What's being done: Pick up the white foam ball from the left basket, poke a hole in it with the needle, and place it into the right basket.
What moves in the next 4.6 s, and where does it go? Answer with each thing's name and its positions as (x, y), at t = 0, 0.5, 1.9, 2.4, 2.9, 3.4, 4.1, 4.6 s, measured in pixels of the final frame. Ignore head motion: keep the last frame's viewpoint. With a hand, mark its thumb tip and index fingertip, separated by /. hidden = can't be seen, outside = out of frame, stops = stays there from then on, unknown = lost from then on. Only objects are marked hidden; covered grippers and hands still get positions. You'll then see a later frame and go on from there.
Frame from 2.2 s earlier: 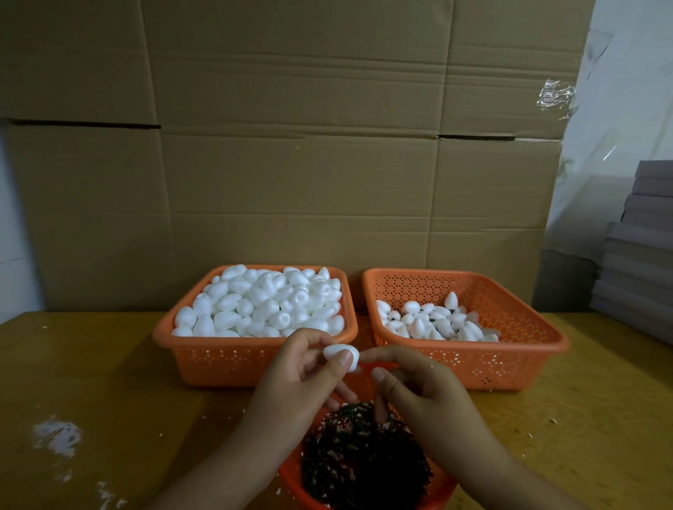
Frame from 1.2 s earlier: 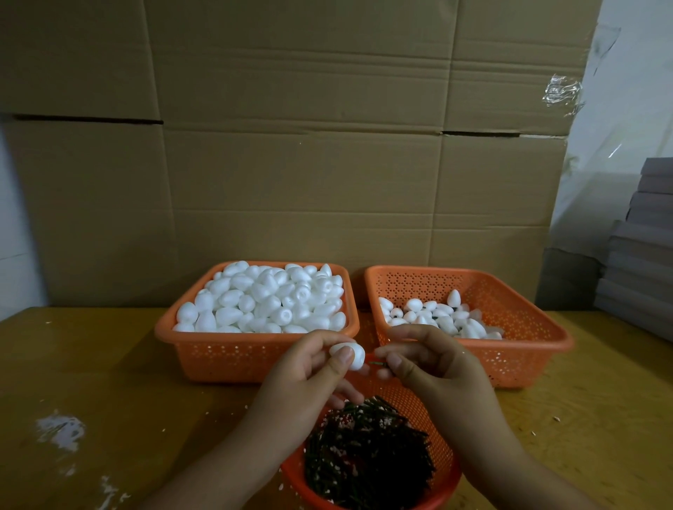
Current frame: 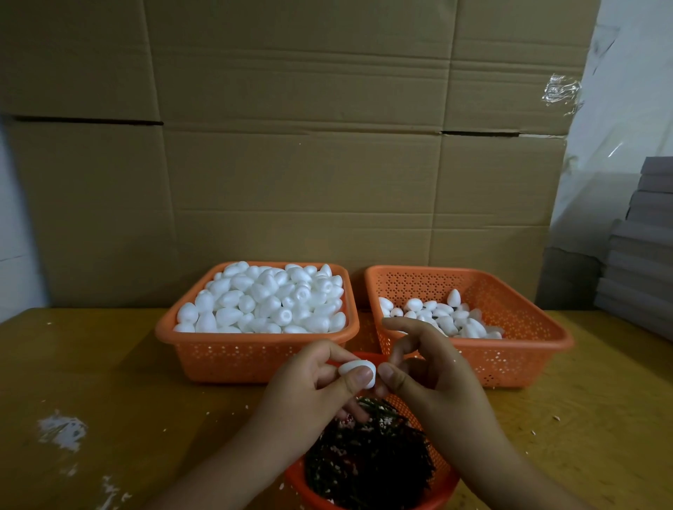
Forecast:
white foam ball: (359, 373) (351, 357) (365, 350) (367, 365) (358, 354) (361, 355) (369, 366) (375, 367)
left hand: (373, 370)/(364, 365) (357, 352)/(360, 353) (350, 348)/(357, 340) (375, 387)/(375, 358) (365, 369)/(367, 351) (368, 373)/(367, 351) (380, 383)/(375, 356) (377, 378)/(366, 346)
right hand: (377, 371)/(378, 328) (378, 363)/(379, 340) (388, 350)/(389, 377) (393, 347)/(393, 392) (381, 357)/(381, 367) (385, 356)/(381, 369) (396, 343)/(389, 383) (389, 355)/(388, 369)

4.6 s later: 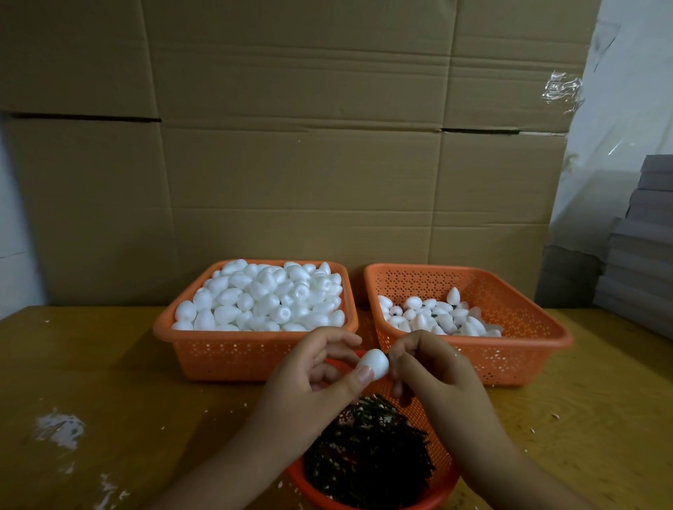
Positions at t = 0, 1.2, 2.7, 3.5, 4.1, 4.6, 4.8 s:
white foam ball: (373, 365) (367, 365) (368, 364) (468, 284) hidden hidden hidden
thin dark green needle stem: hidden (376, 355) (356, 358) hidden hidden hidden hidden
left hand: (376, 376)/(364, 344) (376, 384)/(375, 356) (383, 383)/(374, 350) (359, 362)/(368, 337) (303, 357)/(305, 315) (288, 323)/(295, 327) (287, 325)/(301, 315)
right hand: (388, 353)/(386, 367) (388, 343)/(382, 377) (362, 370)/(347, 344) (463, 311)/(464, 273) (366, 402)/(348, 401) (360, 426)/(340, 420) (357, 435)/(334, 423)

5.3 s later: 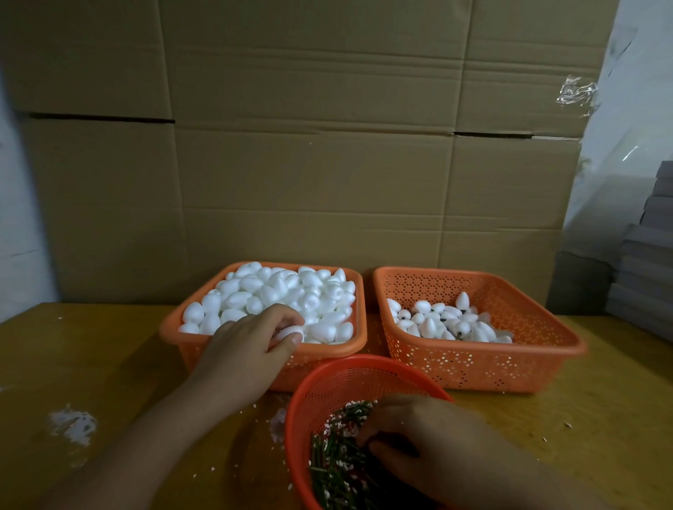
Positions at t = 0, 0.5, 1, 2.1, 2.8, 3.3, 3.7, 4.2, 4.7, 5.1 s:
white foam ball: (290, 335) (354, 335) (366, 360) (365, 363) (368, 366) (380, 376) (368, 367) (367, 366) (368, 360) (378, 355)
left hand: (299, 331)/(306, 321) (342, 324)/(365, 319) (376, 368)/(383, 340) (367, 374)/(365, 355) (375, 381)/(383, 325) (401, 400)/(393, 366) (387, 388)/(386, 356) (381, 362)/(380, 356) (367, 353)/(367, 341) (387, 357)/(374, 342)
right hand: (368, 443)/(344, 428) (364, 448)/(340, 434) (360, 453)/(336, 437) (387, 370)/(382, 368) (380, 392)/(361, 380) (378, 395)/(360, 383) (385, 378)/(375, 378) (390, 372)/(379, 371) (378, 386)/(357, 380) (385, 377)/(369, 356)

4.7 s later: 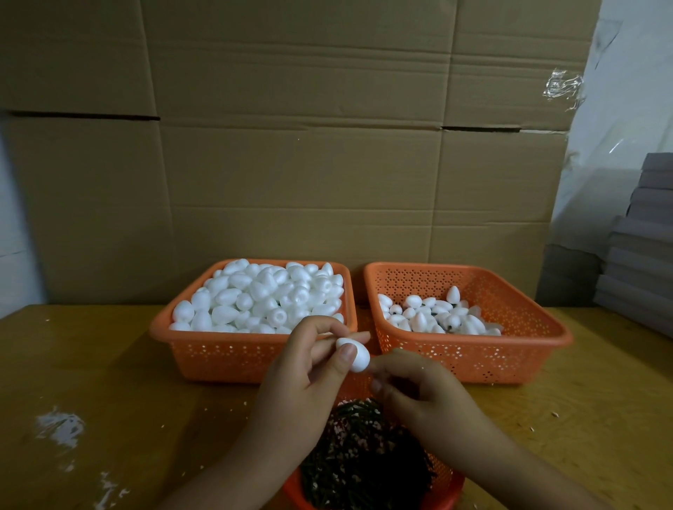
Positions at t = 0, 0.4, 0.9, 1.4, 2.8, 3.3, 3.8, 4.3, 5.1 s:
white foam ball: (354, 354) (364, 350) (365, 351) (362, 360) (360, 356) (357, 351) (364, 364) (355, 350) (364, 352)
thin dark green needle stem: (386, 396) (385, 398) (386, 396) hidden hidden (384, 354) (385, 362) (378, 349) (387, 349)
left hand: (354, 348)/(354, 336) (372, 352)/(360, 336) (367, 369)/(368, 347) (379, 378)/(380, 345) (368, 365)/(368, 340) (356, 362)/(359, 341) (363, 373)/(367, 352) (355, 356)/(361, 340) (368, 374)/(364, 333)
right hand: (367, 381)/(345, 375) (373, 371)/(356, 351) (377, 367)/(360, 336) (376, 369)/(354, 331) (370, 370)/(355, 341) (398, 347)/(397, 334) (387, 358)/(386, 347) (383, 356)/(381, 348) (395, 343)/(389, 362)

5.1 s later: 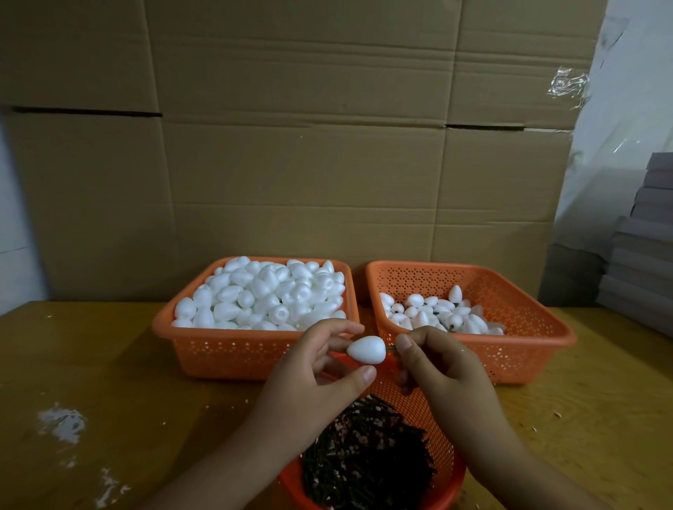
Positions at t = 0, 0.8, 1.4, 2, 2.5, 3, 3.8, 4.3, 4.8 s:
white foam ball: (367, 350) (364, 350) (365, 351) (459, 292) hidden hidden hidden hidden hidden
white foam ball: hidden hidden hidden hidden hidden hidden hidden (238, 334) (240, 316)
thin dark green needle stem: (390, 348) (388, 350) (389, 351) (481, 297) hidden hidden hidden hidden hidden
left hand: (371, 372)/(367, 332) (368, 363)/(364, 328) (374, 368)/(372, 339) (340, 332)/(348, 319) (263, 304)/(264, 301) (264, 318)/(262, 329) (269, 334)/(255, 336) (275, 331)/(256, 339) (244, 325)/(258, 308)
right hand: (398, 341)/(392, 361) (393, 344)/(391, 363) (394, 340)/(397, 372) (492, 288)/(474, 308) (424, 328)/(406, 329) (351, 467)/(323, 414) stops

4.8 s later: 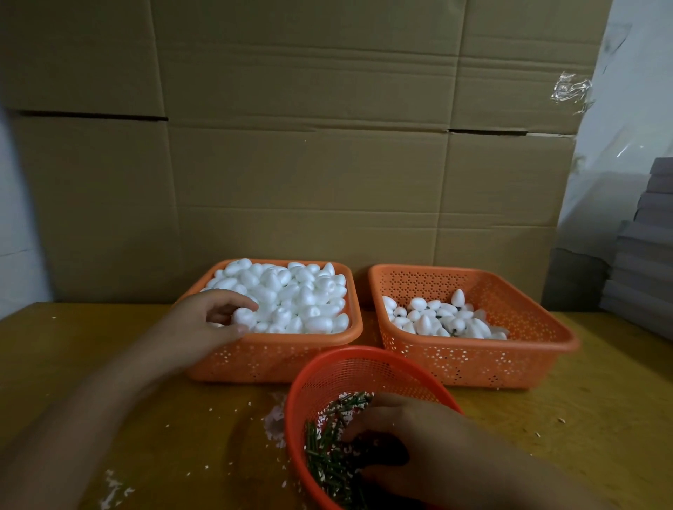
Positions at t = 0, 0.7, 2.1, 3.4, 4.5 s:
white foam ball: (244, 319) (367, 369) (352, 359) (347, 351) (358, 362)
left hand: (248, 328)/(262, 311) (366, 370)/(373, 359) (360, 369)/(363, 345) (358, 362)/(359, 341) (366, 374)/(372, 352)
right hand: (355, 470)/(330, 421) (353, 456)/(329, 423) (378, 385)/(361, 362) (377, 390)/(371, 380) (372, 391)/(369, 392)

